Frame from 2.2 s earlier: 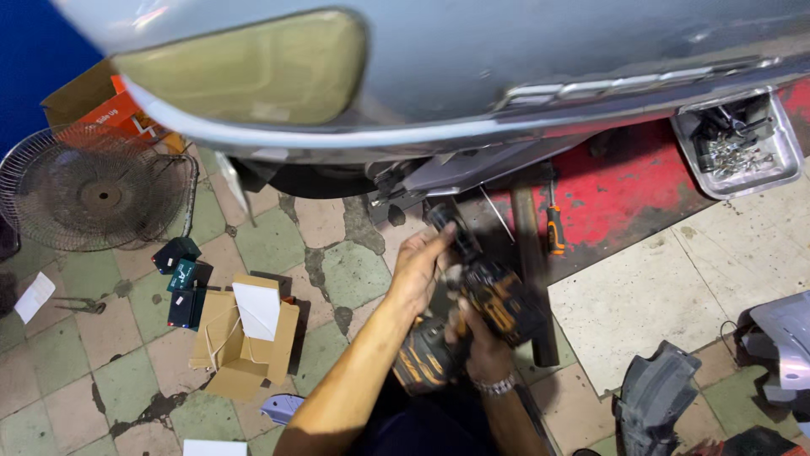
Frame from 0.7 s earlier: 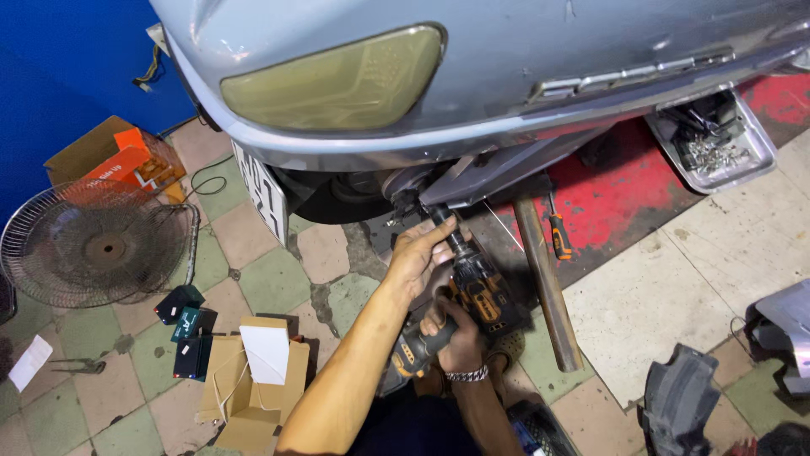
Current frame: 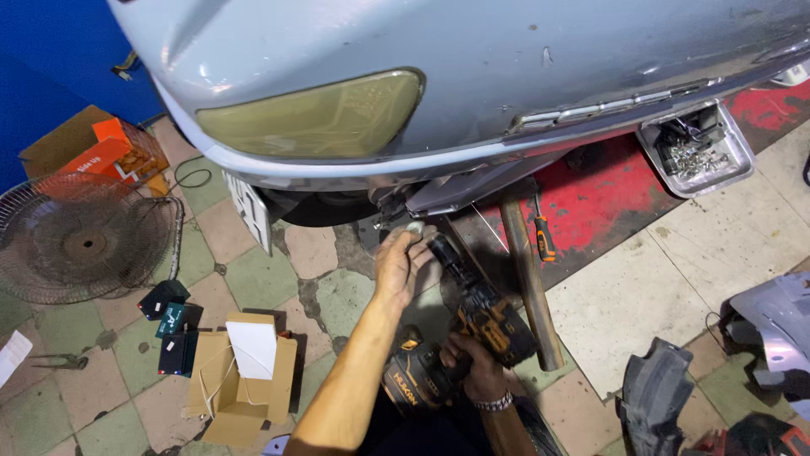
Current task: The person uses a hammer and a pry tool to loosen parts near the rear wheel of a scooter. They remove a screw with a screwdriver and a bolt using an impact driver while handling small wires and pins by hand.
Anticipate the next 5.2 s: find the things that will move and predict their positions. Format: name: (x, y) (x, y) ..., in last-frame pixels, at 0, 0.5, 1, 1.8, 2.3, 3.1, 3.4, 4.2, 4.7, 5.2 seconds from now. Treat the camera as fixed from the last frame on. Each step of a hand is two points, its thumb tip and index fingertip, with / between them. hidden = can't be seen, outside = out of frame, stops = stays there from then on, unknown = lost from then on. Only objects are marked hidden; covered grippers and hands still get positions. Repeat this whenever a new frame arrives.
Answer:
black and orange impact driver: (491, 326) (582, 377) (652, 336) (630, 376) (650, 385) (592, 413) (566, 396) (489, 355) (495, 336) (508, 312)
short black impact socket: (442, 248) (574, 276) (654, 245) hidden hidden (588, 194) stops
silver axle nut: (415, 229) (489, 221) (550, 214) stops
long slim socket extension: hidden hidden hidden hidden hidden (481, 300) (446, 301) (434, 262) (437, 250) (460, 235)
left hand: (415, 233)/(419, 226) (520, 251)/(519, 247) (620, 246)/(608, 253) (607, 154)/(598, 138) (668, 159)/(657, 159) (484, 293)/(488, 288) (446, 296)/(452, 285) (444, 266)/(441, 268) (447, 253)/(444, 264) (464, 227)/(460, 238)
right hand: (456, 338)/(457, 337) (540, 366)/(536, 364) (619, 333)/(617, 326) (606, 379)/(609, 374) (621, 384)/(625, 381) (537, 414)/(539, 401) (515, 404)/(517, 402) (450, 357)/(455, 374) (456, 346)/(458, 334) (469, 319)/(464, 314)

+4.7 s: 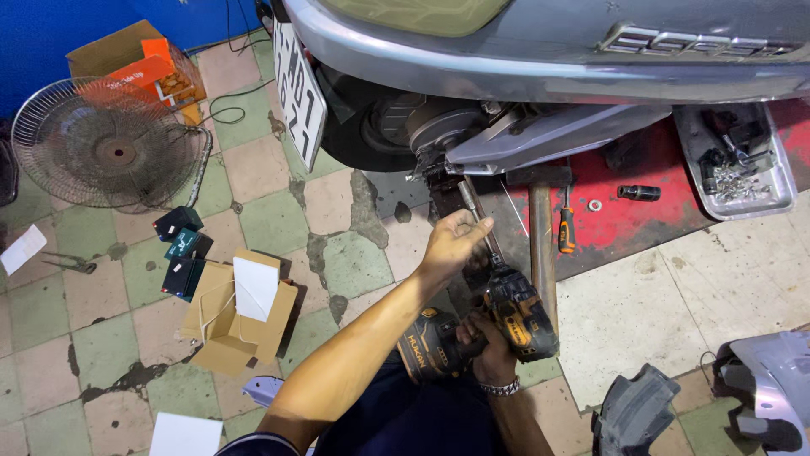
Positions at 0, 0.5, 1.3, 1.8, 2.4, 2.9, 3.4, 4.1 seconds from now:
black and orange impact driver: (516, 315) (539, 293) (536, 287) (532, 294) (537, 290) (536, 292) (573, 321) (741, 289)
long slim socket extension: (478, 218) (509, 209) (509, 206) (499, 210) (500, 208) (504, 209) (523, 227) hidden
left hand: (490, 219)/(484, 231) (512, 199)/(504, 210) (509, 199)/(500, 211) (512, 202)/(504, 215) (510, 195)/(504, 209) (485, 170)/(480, 172) (478, 177)/(476, 182) (566, 224)/(560, 212)
right hand: (475, 317)/(479, 307) (495, 292)/(490, 287) (495, 293)/(490, 297) (496, 297)/(492, 305) (497, 293)/(496, 298) (493, 295)/(487, 285) (518, 334)/(519, 338) (654, 295)/(670, 279)

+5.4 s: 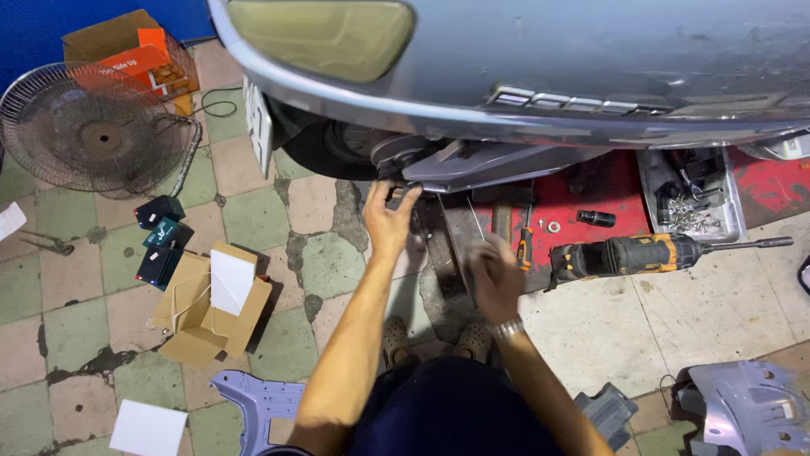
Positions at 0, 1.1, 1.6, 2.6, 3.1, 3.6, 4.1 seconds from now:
small silver metal bracket: (433, 187) (432, 185) (423, 185) (426, 185) (418, 192) (476, 258) hidden
left hand: (417, 190)/(401, 188) (405, 189)/(400, 186) (408, 187)/(394, 185) (410, 185)/(403, 179) (409, 193)/(405, 187) (453, 291)/(449, 280) (429, 327)/(419, 331)
right hand: (479, 260)/(486, 241) (419, 216)/(448, 187) (428, 201)/(432, 185) (436, 182)/(437, 188) (427, 189)/(424, 199) (470, 254)/(478, 262) (487, 247)/(479, 258)

